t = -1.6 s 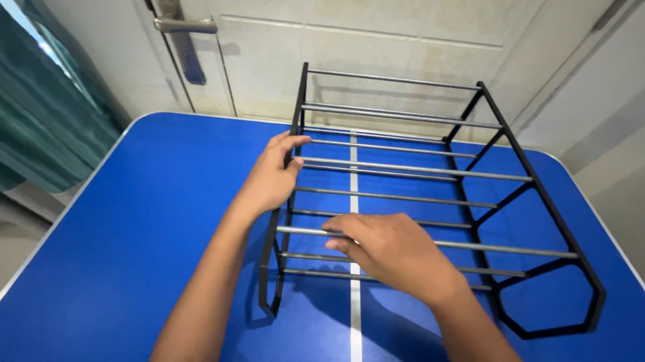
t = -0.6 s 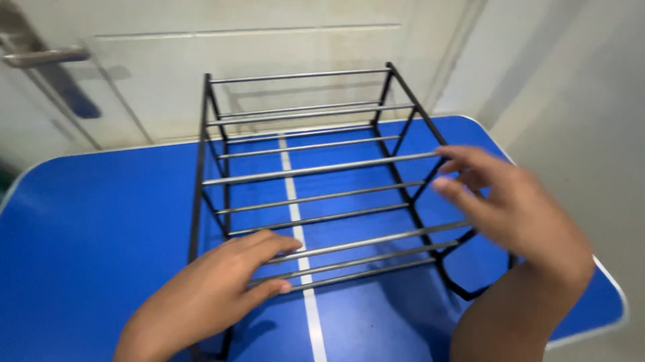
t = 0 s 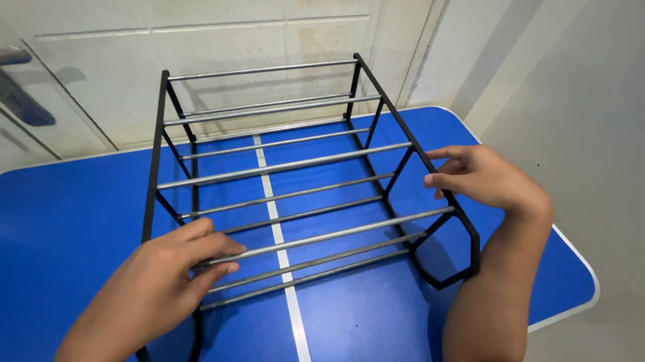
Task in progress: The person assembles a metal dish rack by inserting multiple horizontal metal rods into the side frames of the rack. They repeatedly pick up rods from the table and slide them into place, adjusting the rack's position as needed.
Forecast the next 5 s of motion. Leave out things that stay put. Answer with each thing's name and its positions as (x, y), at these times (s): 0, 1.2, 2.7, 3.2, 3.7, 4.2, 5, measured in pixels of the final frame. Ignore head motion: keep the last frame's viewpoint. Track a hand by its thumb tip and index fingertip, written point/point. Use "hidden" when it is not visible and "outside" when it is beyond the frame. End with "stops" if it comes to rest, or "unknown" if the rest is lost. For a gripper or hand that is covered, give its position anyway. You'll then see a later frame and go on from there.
silver metal rod: (317, 238) (301, 186) (65, 271) (73, 274) (73, 273) (70, 276) (65, 281)
left hand: (235, 274)/(238, 257) (175, 235)/(180, 213) (79, 242)/(64, 244) (89, 245)/(75, 246) (88, 242)/(72, 245) (100, 197)/(98, 189) (186, 207)/(158, 158)
right hand: (427, 179)/(427, 160) (443, 156)/(436, 125) (230, 281)/(212, 253) (232, 281)/(220, 257) (227, 293)/(221, 272) (213, 299)/(209, 279) (190, 303)/(224, 296)

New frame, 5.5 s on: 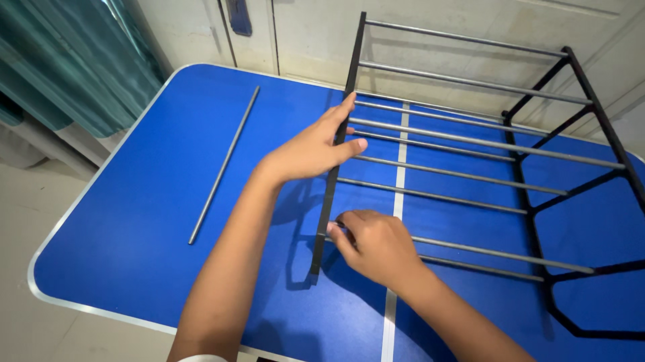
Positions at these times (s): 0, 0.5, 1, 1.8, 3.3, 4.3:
black-framed metal dish rack: (459, 163) (458, 162) (460, 165) (446, 176) (462, 161) (462, 161)
silver metal rod: (459, 247) (460, 246) (462, 245) (458, 247) (505, 228) (480, 181)
left hand: (365, 145)/(353, 91) (364, 146)/(354, 93) (370, 133)/(351, 81) (452, 278)/(490, 247) (465, 235)/(492, 214) (434, 190)/(462, 160)
right hand: (329, 228)/(344, 231) (327, 231)/(347, 229) (345, 233)/(355, 201) outside (550, 262)/(550, 219) (517, 206)/(527, 186)

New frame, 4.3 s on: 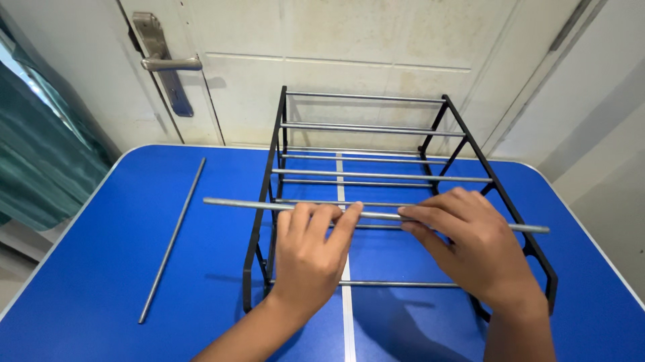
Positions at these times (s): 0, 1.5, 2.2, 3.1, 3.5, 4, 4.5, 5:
silver metal rod: (376, 215) (337, 223) (373, 222) (190, 195) (187, 226) (185, 233) stops
left hand: (346, 228)/(357, 202) (362, 228)/(370, 219) (355, 230)/(360, 209) (195, 192)/(187, 193) (187, 219)/(181, 212) (185, 221)/(180, 214) (190, 213)/(178, 212) (196, 206)/(182, 207)
right hand: (406, 229)/(407, 213) (383, 235)/(378, 213) (388, 232)/(394, 220) (376, 241)/(373, 234) (369, 236)/(362, 228) (372, 233)/(365, 224) (370, 231)/(364, 223) (349, 254)/(343, 245)

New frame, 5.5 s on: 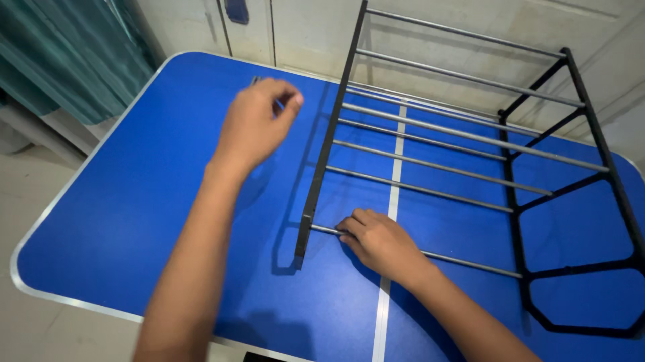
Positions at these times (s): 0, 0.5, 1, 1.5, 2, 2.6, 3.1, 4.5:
black-framed metal dish rack: (451, 163) (453, 160) (457, 158) (457, 158) (457, 158) (459, 160) (466, 161) (456, 158)
silver metal rod: (416, 251) (419, 249) (430, 250) (431, 250) (431, 250) (432, 250) (437, 242) (441, 260)
left hand: (300, 102)/(296, 98) (309, 218)/(317, 210) (326, 234)/(330, 222) (324, 232)/(331, 221) (322, 231)/(330, 220) (324, 232)/(330, 219) (324, 224)/(296, 229) (424, 267)/(432, 258)
right hand: (341, 240)/(341, 230) (345, 237)/(344, 229) (327, 237)/(336, 232) (324, 240)/(341, 238) (323, 240)/(346, 241) (330, 241)/(345, 237) (479, 186)/(481, 169) (644, 224)/(644, 186)

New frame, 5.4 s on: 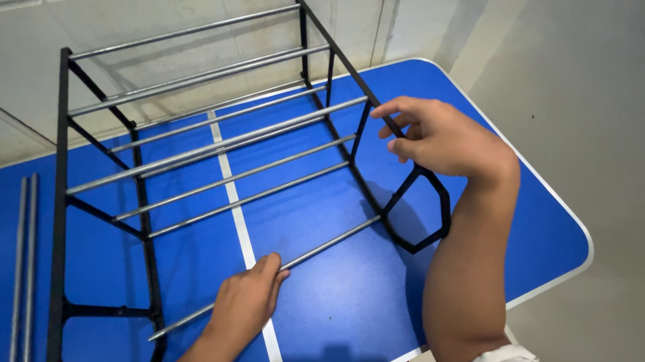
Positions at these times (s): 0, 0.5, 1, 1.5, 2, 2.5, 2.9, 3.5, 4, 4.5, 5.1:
black-framed metal dish rack: (230, 169) (230, 166) (233, 167) (226, 162) (216, 176) stops
silver metal rod: (270, 275) (266, 275) (263, 278) (260, 252) (197, 254) (213, 241) (150, 218) (5, 292) (85, 295) (146, 216) (105, 256)
left hand: (289, 274)/(273, 271) (284, 273)/(269, 270) (272, 272)/(263, 283) (260, 256)/(254, 255) (245, 244)/(236, 215) (216, 245)/(213, 217) (113, 240)/(88, 215) (28, 209)/(1, 190) (205, 251)/(218, 222) (104, 217)/(132, 196) (136, 230)/(74, 177)
right hand: (393, 148)/(374, 113) (389, 146)/(371, 114) (391, 146)/(370, 117) (375, 143)/(372, 105) (372, 138)/(380, 119) (284, 242)/(254, 218) (268, 193)/(262, 173) (340, 169)/(314, 156) (227, 250)/(184, 227) (288, 179)/(269, 164) (214, 301)/(197, 282)

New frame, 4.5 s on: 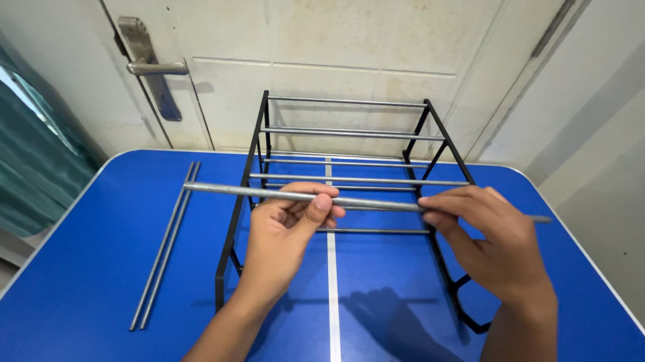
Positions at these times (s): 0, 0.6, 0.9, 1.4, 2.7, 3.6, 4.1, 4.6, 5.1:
black-framed metal dish rack: (355, 203) (355, 203) (355, 203) (355, 203) (355, 203) (355, 203) (355, 203) (370, 210) (343, 198)
silver metal rod: (358, 203) (332, 217) (304, 228) (329, 224) (187, 238) (171, 254) (169, 245) stops
left hand: (325, 198)/(334, 193) (336, 212)/(334, 172) (358, 220)/(366, 195) (337, 269)/(336, 250) (193, 232)/(181, 224) (177, 244)/(164, 230) (209, 226)/(201, 208) (274, 238)/(278, 222) (290, 249)/(287, 240)
right hand: (432, 213)/(428, 198) (356, 277)/(344, 262) (372, 237)/(372, 208) (364, 227)/(365, 212) (373, 214)/(369, 209) (365, 196)/(368, 169) (377, 193)/(378, 177) (393, 217)/(400, 203) (286, 227)/(292, 219)

